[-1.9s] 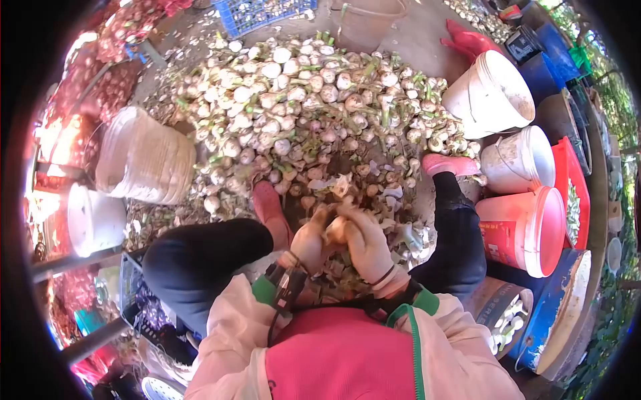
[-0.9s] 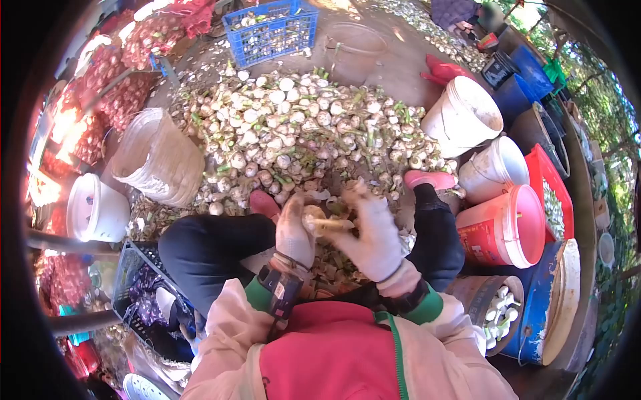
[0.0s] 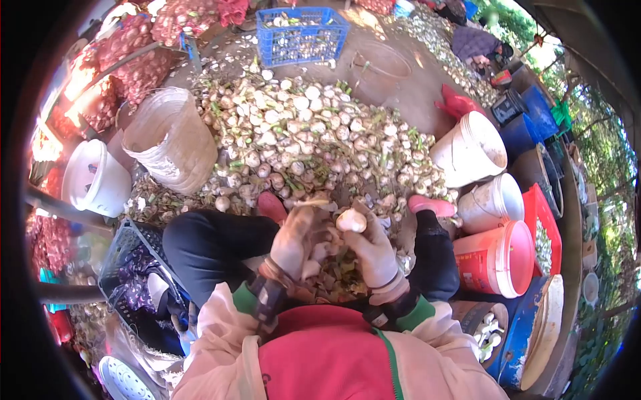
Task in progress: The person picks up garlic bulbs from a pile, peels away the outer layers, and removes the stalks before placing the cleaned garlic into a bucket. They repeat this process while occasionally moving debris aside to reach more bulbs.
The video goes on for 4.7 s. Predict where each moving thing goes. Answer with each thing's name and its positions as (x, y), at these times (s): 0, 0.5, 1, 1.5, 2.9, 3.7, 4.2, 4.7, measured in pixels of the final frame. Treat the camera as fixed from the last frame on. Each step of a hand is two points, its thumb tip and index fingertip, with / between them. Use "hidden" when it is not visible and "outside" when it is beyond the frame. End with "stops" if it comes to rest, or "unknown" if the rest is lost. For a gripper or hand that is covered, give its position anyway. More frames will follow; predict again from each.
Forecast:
small garlic bulb: (352, 222) (332, 220) (348, 223) (345, 234) (310, 211) (312, 226) hidden hidden
heap of garlic peels: (339, 277) (339, 277) (339, 277) (339, 277) (339, 277) (339, 277) (330, 257) (343, 254)
left hand: (309, 214)/(322, 212) (314, 229)/(316, 229) (260, 192)/(269, 189) (327, 235)/(332, 228) (296, 208)/(311, 208) (301, 208)/(317, 204) (199, 145)/(210, 152) (319, 202)/(318, 203)
right hand: (351, 236)/(345, 215) (332, 232)/(328, 206) (336, 246)/(330, 232) (360, 238)/(344, 218) (319, 211)/(318, 209) (333, 225)/(331, 216) (353, 254)/(350, 250) (333, 275)/(326, 269)

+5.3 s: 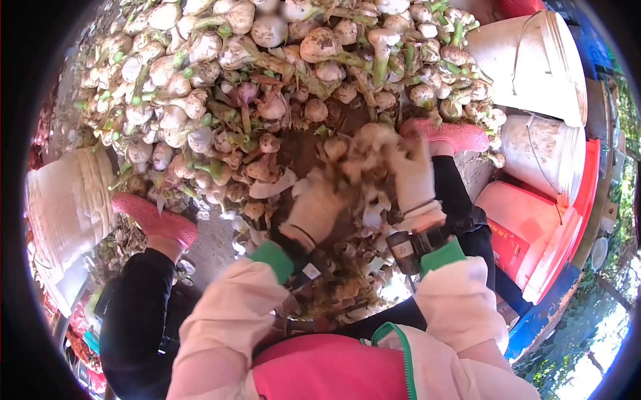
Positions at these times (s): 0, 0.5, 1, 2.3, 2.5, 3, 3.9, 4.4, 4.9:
garlic bulb with green stalk: hidden hidden hidden outside outside outside (257, 265) hidden hidden
garlic bulb with green stalk: hidden hidden hidden hidden hidden hidden (187, 309) (225, 273) (203, 352)
heap of garlic peels: (353, 215) (314, 270) (296, 299) stops
left hand: (335, 209)/(349, 196) (305, 300)/(302, 282) (266, 326)/(263, 317) outside/(273, 399) outside outside (197, 310)/(203, 303) (230, 282)/(238, 273) (182, 320)/(192, 309)
right hand: (390, 151)/(405, 132) (329, 300)/(335, 278) (251, 227)/(245, 220) outside outside/(280, 398) outside (246, 268)/(240, 253) (179, 127)/(175, 96) (220, 386)/(217, 378)

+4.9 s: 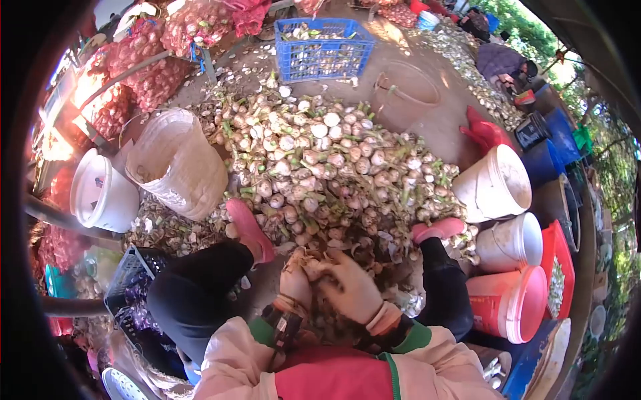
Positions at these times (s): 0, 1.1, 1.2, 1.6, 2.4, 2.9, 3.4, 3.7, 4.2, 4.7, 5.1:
garlic bulb with green stalk: (314, 267) (346, 295) (348, 294) (356, 282) (342, 293) (163, 169) hidden hidden hidden hidden hidden
garlic bulb with green stalk: hidden hidden hidden hidden hidden (295, 257) (298, 253) (301, 267) (352, 281) (346, 278) (328, 285)
left hand: (299, 255)/(312, 250) (326, 292)/(345, 297) (338, 303)/(349, 302) (348, 306)/(349, 304) (315, 280)/(321, 278) (306, 261)/(312, 262) (287, 245)/(300, 241) (296, 255)/(302, 254) (337, 285)/(349, 276) (342, 296)/(355, 288) (310, 283)/(312, 262)
right hand: (327, 276)/(330, 267) (352, 306)/(349, 286) (364, 294)/(355, 281) (371, 290)/(368, 271) (346, 283)/(336, 282) (280, 187)/(288, 162) (301, 251)/(304, 232) (311, 285)/(325, 291) (358, 299)/(366, 283) (358, 284)/(353, 274) (335, 276)/(329, 263)

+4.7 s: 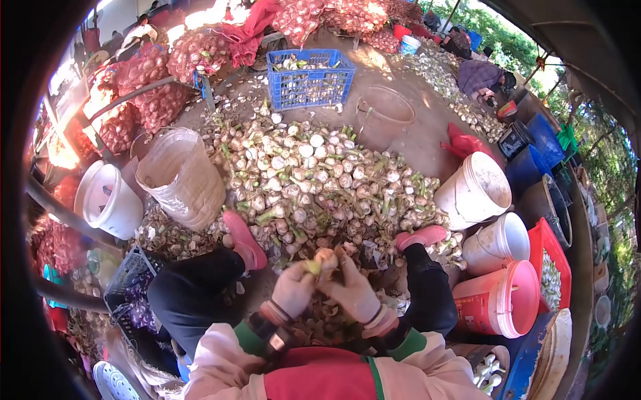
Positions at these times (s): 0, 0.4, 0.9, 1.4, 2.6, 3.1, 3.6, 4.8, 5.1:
garlic bulb with green stalk: (324, 261) (310, 272) (316, 259) (214, 176) hidden hidden hidden hidden hidden
garlic bulb with thick green stalk: hidden hidden hidden hidden (304, 266) (351, 263) (360, 275) (513, 282) hidden
left hand: (322, 278)/(332, 271) (295, 269)/(297, 253) (297, 256)/(300, 250) (296, 263)/(302, 261) (295, 255)/(311, 253) (334, 266)/(343, 267) (320, 264)/(335, 261) (335, 310)/(339, 305) (334, 279)/(332, 279)
right hand: (333, 263)/(331, 259) (316, 261)/(311, 252) (317, 261)/(314, 260) (236, 174)/(234, 168) (316, 277)/(325, 259) (356, 269)/(355, 256) (359, 273)/(356, 260) (439, 254)/(442, 250) (357, 268)/(362, 266)

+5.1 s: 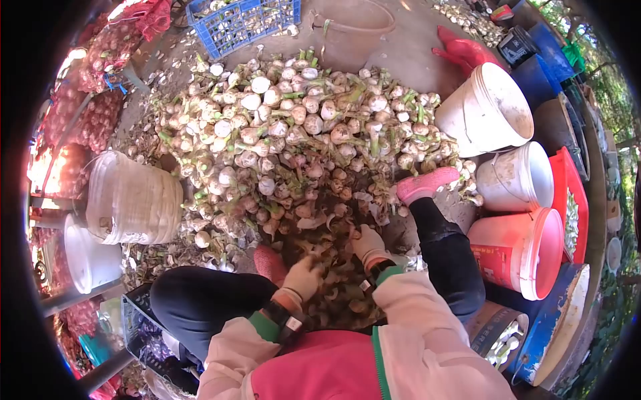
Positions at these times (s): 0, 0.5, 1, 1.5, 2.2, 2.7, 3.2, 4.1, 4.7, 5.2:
garlic bulb with short stalk: hidden (301, 282) (339, 295) (338, 304) (344, 312) (324, 298) (358, 279) (316, 240) hidden hidden
left hand: (323, 267)/(321, 262) (285, 262)/(293, 255) (301, 282)/(314, 278) (319, 309)/(329, 301) (219, 262)/(225, 258) (295, 295)/(289, 279) (348, 309)/(348, 297) (304, 294)/(299, 284) (288, 245)/(283, 233) (253, 262)/(266, 259)
right hand: (351, 238)/(357, 231) (311, 300)/(325, 308) (329, 324)/(337, 303) (353, 296)/(334, 295) (354, 296)/(332, 294) (335, 294)/(320, 283) (371, 267)/(357, 261) (314, 245)/(310, 235) (279, 182)/(282, 168) (283, 294)/(300, 298)

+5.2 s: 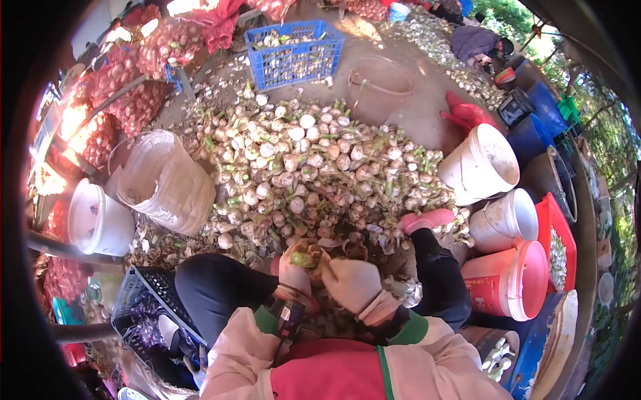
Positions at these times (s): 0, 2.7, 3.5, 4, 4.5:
large garlic bulb with green stalk: hidden hidden (346, 250) (347, 273) (380, 268)
left hand: (296, 246)/(309, 244) (340, 297)/(336, 295) (331, 234)/(341, 237) (328, 253)/(346, 248) (372, 286)/(380, 281)
right hand: (325, 266)/(335, 274) (473, 209)/(475, 207) (366, 250)/(368, 248) (352, 296)/(370, 263) (386, 268)/(379, 258)

